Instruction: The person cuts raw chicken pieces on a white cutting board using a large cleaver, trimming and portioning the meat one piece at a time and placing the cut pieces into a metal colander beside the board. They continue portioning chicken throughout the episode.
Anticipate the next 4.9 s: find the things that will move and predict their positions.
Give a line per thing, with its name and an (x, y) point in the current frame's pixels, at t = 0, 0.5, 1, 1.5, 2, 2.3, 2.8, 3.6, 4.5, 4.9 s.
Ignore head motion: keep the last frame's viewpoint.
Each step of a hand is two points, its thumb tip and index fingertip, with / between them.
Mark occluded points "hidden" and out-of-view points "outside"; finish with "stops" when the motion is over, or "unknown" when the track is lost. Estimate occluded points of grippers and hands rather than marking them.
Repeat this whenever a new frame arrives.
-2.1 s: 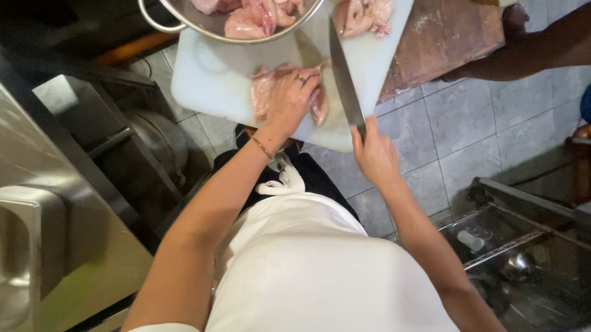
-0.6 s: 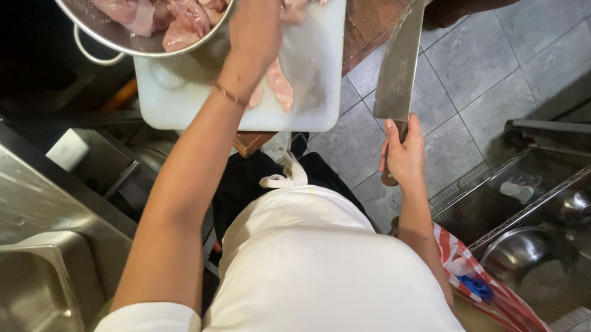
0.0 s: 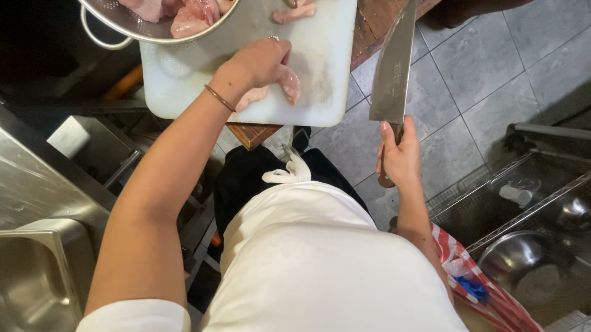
large steel cleaver knife: (392, 88) (325, 85) (349, 77) (385, 81) (336, 93) (329, 94) (325, 102) (325, 104) (329, 81) (319, 99)
long raw chicken strip: (289, 83) (287, 62) (295, 63) (322, 74) (308, 75) (309, 69) (322, 69) (324, 77) (315, 66) (311, 72)
left hand: (286, 76)/(282, 61) (283, 62)/(282, 42) (306, 45)/(311, 19) (343, 68)/(342, 63) (310, 77)/(315, 63) (309, 83)/(315, 68) (306, 75)/(315, 50) (303, 66)/(309, 55) (301, 83)/(308, 67) (291, 67)/(301, 58)
right hand: (382, 124)/(387, 128) (331, 133)/(342, 125) (350, 125)/(357, 125) (380, 127)/(385, 129) (342, 144)/(350, 141) (326, 145)/(338, 138) (314, 153)/(328, 150) (320, 158)/(332, 149) (322, 127)/(335, 123) (327, 152)/(338, 144)

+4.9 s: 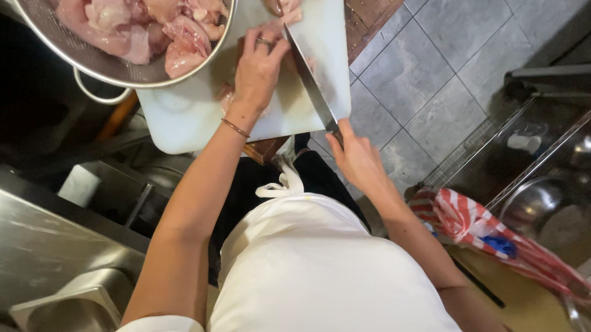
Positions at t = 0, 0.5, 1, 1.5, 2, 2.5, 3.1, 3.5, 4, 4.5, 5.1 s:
large steel cleaver knife: (311, 85) (362, 56) (352, 82) (325, 95) (315, 66) (326, 98) (361, 72) (369, 60) (366, 56) (372, 55) (359, 59)
flat raw chicken piece: (231, 97) (231, 97) (231, 97) (231, 97) (231, 97) (231, 97) (231, 97) (231, 97) (231, 97) (231, 97) (243, 86)
long raw chicken strip: (297, 63) (301, 60) (303, 79) (315, 83) (308, 82) (295, 67) (298, 71) (294, 70) (295, 65) outside hidden
left hand: (277, 57)/(285, 45) (302, 58)/(304, 48) (297, 69)/(298, 58) (305, 76)/(300, 65) (302, 87)/(301, 71) (290, 65)/(283, 54) (279, 78)/(268, 62) (294, 69)/(286, 72) (300, 60)/(271, 52) outside (267, 73)/(247, 58)
right hand: (330, 137)/(339, 127) (366, 114)/(376, 115) (355, 130)/(366, 130) (338, 149)/(350, 146) (323, 117)/(333, 97) (341, 143)/(351, 140) (364, 120)/(370, 122) (372, 112)/(378, 114) (371, 107)/(376, 110) (376, 103)/(380, 106) (368, 109)/(371, 112)

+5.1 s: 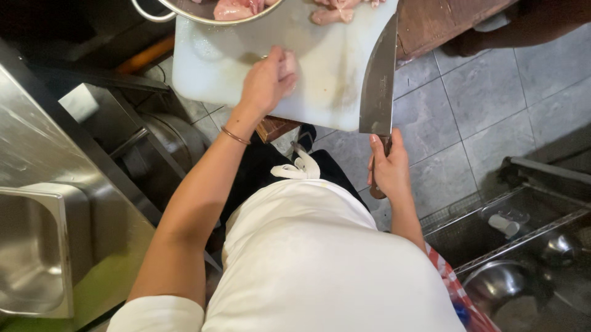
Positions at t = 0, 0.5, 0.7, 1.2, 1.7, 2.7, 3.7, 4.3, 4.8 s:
large steel cleaver knife: (379, 92) (382, 105) (369, 107) (345, 91) (348, 107) (386, 83) (353, 91) (341, 98) (341, 104)
flat raw chicken piece: (284, 68) (309, 78) (314, 78) (330, 74) (334, 74) (329, 74) (324, 74) stops
thin chicken fat trimming: hidden hidden hidden hidden hidden (356, 59) (373, 65) stops
left hand: (296, 76)/(284, 57) (293, 69)/(286, 49) (300, 86)/(295, 65) (328, 91)/(333, 79) (335, 102)/(342, 88) (329, 98)/(335, 83) (324, 105)/(333, 88) (323, 109)/(329, 97) (317, 109)/(330, 92)
right hand: (372, 137)/(374, 140) (375, 146)/(377, 150) (365, 152)/(370, 153) (341, 149)/(353, 143) (337, 160)/(350, 162) (360, 129)/(375, 124) (342, 143)/(357, 137) (328, 152)/(341, 151) (330, 159)/(345, 152)

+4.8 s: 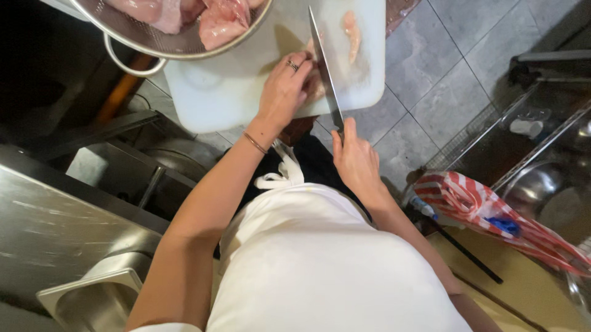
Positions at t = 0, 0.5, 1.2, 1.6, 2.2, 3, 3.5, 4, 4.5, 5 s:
large steel cleaver knife: (326, 74) (341, 46) (331, 67) (321, 80) (314, 59) (316, 67) (306, 54) (318, 25) (319, 24) (327, 21)
flat raw chicken piece: (314, 76) (311, 71) (310, 72) (307, 79) (303, 81) (301, 64) (295, 63) (294, 40) (287, 32) (298, 52)
left hand: (303, 88)/(311, 67) (313, 79)/(311, 63) (301, 88)/(306, 71) (296, 93)/(304, 78) (294, 96)/(304, 71) (294, 81)/(293, 58) (300, 62)/(284, 38) (289, 55)/(289, 42) (289, 20)/(294, 27) (303, 51)/(303, 55)
right hand: (332, 133)/(345, 122) (344, 107)/(355, 93) (337, 123)/(349, 111) (329, 141)/(341, 136) (320, 125)/(332, 107) (332, 125)/(342, 118) (325, 114)/(336, 105) (327, 84)/(337, 70) (327, 85)/(338, 73) (333, 76)/(343, 66)

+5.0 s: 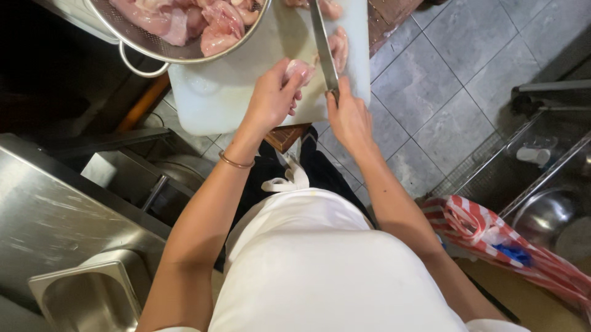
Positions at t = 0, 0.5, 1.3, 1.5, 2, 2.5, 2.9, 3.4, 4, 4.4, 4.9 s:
large steel cleaver knife: (323, 48) (372, 68) (353, 80) (361, 85) (365, 93) (326, 93) (332, 90) (347, 86) (344, 91) (343, 96) (345, 90)
flat raw chicken piece: (297, 74) (306, 84) (290, 77) (293, 78) (289, 79) (284, 80) (288, 80) (302, 81) (297, 83) (294, 86) (285, 75)
left hand: (301, 72)/(303, 77) (303, 98)/(298, 90) (294, 84)/(286, 68) (303, 81)/(290, 75) (274, 63)/(267, 50) (254, 88)/(253, 73) (266, 92)/(265, 82) (301, 89)/(302, 81) (296, 83)/(290, 72) (291, 93)/(282, 76) (290, 72)/(283, 66)
right hand: (330, 95)/(339, 87) (365, 107)/(371, 109) (354, 125)/(360, 127) (361, 130)/(366, 133) (365, 136)/(368, 133) (335, 138)/(337, 135) (340, 134)/(342, 128) (352, 131)/(354, 125) (347, 136)/(351, 136) stops

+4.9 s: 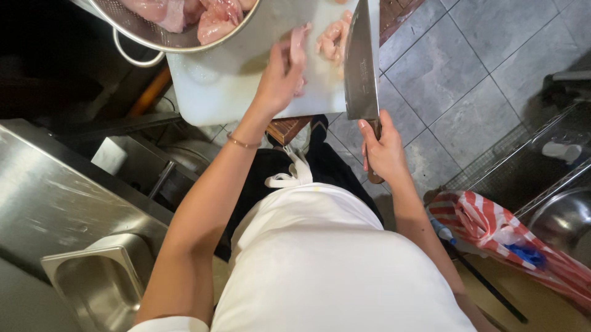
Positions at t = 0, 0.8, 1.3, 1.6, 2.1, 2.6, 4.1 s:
large steel cleaver knife: (361, 76) (339, 80) (323, 73) (325, 69) (326, 50) (327, 50) (344, 49)
flat raw chicken piece: (297, 57) (305, 62) (306, 60) (310, 61) (314, 58) stops
left hand: (303, 54)/(295, 47) (301, 80)/(296, 79) (308, 58)/(302, 54) (314, 61)/(307, 55) (320, 69)/(311, 58) (318, 67)/(312, 59) (301, 53)/(297, 46)
right hand: (360, 123)/(363, 124) (343, 128)/(347, 123) (326, 124)/(339, 119) (327, 125)/(340, 120) (324, 99)/(339, 96) (325, 97)/(340, 90) (341, 103)/(347, 96)

